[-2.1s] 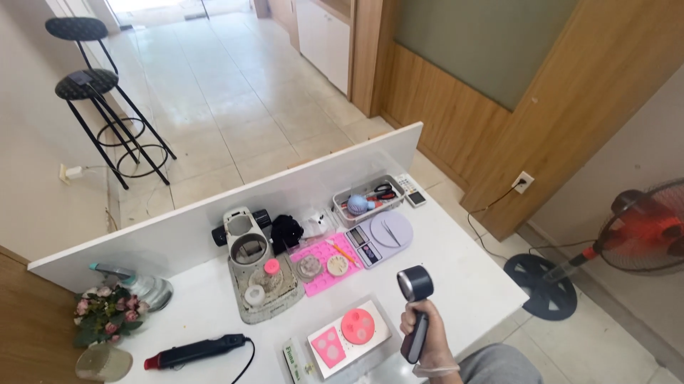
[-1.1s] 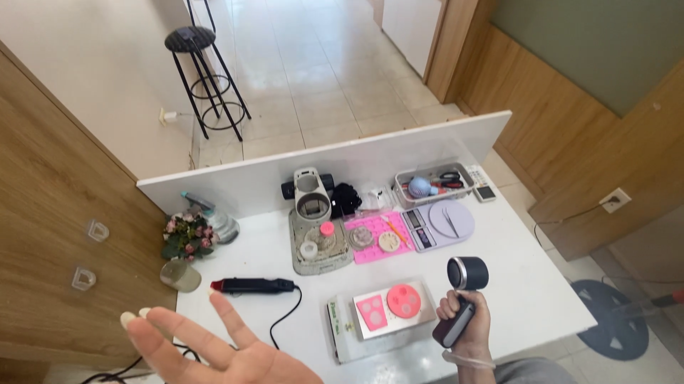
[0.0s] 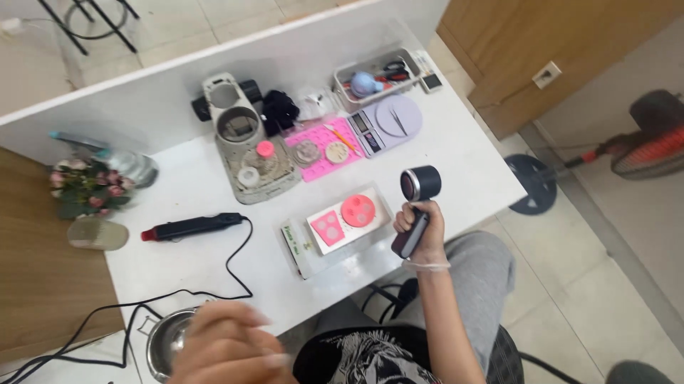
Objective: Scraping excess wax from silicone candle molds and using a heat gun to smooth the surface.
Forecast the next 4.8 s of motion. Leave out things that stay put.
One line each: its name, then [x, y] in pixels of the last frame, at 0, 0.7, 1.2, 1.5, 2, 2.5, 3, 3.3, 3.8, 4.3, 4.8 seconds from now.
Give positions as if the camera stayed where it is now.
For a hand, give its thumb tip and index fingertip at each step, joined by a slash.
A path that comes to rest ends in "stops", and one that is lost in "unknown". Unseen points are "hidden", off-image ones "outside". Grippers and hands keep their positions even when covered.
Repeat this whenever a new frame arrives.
black handheld fan: [418, 206] [416, 208] [430, 210] [414, 213] [396, 230] stops
left hand: [271, 340]/[262, 356] [227, 273]/[278, 276] [187, 303]/[232, 264] [303, 240]/[274, 211] [350, 257]/[311, 214] [345, 256]/[317, 214] [345, 253]/[317, 215] [343, 253]/[317, 215] [344, 252]/[314, 213] [342, 252]/[316, 215] [344, 251]/[313, 221]
right hand: [420, 203]/[417, 217] [418, 206]/[415, 217] [431, 208]/[428, 220] [416, 211]/[413, 222] [395, 228]/[394, 235] stops

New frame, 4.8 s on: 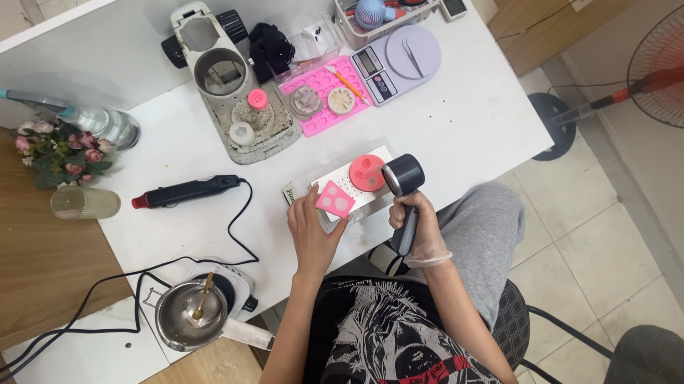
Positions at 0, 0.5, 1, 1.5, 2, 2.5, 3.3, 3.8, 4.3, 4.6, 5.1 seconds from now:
black handheld fan: [406, 199] [397, 212] [401, 211] [395, 214] [403, 214] [401, 220] [402, 213] [406, 214] [402, 209] [402, 208] [403, 219]
left hand: [348, 219]/[314, 186] [351, 226]/[330, 178] [345, 223]/[339, 182] [351, 197]/[313, 170] [346, 210]/[309, 177] [355, 212]/[309, 174] [353, 226]/[334, 189] [363, 224]/[331, 183] [356, 223]/[319, 180] stops
right hand: [406, 196]/[402, 204] [396, 209]/[395, 213] [398, 211]/[398, 214] [394, 214]/[393, 215] [402, 212]/[399, 214] [399, 218]/[398, 225] [403, 209]/[399, 214] [408, 210]/[405, 212] [402, 205]/[399, 206] [401, 204]/[398, 206] [403, 214]/[402, 220]

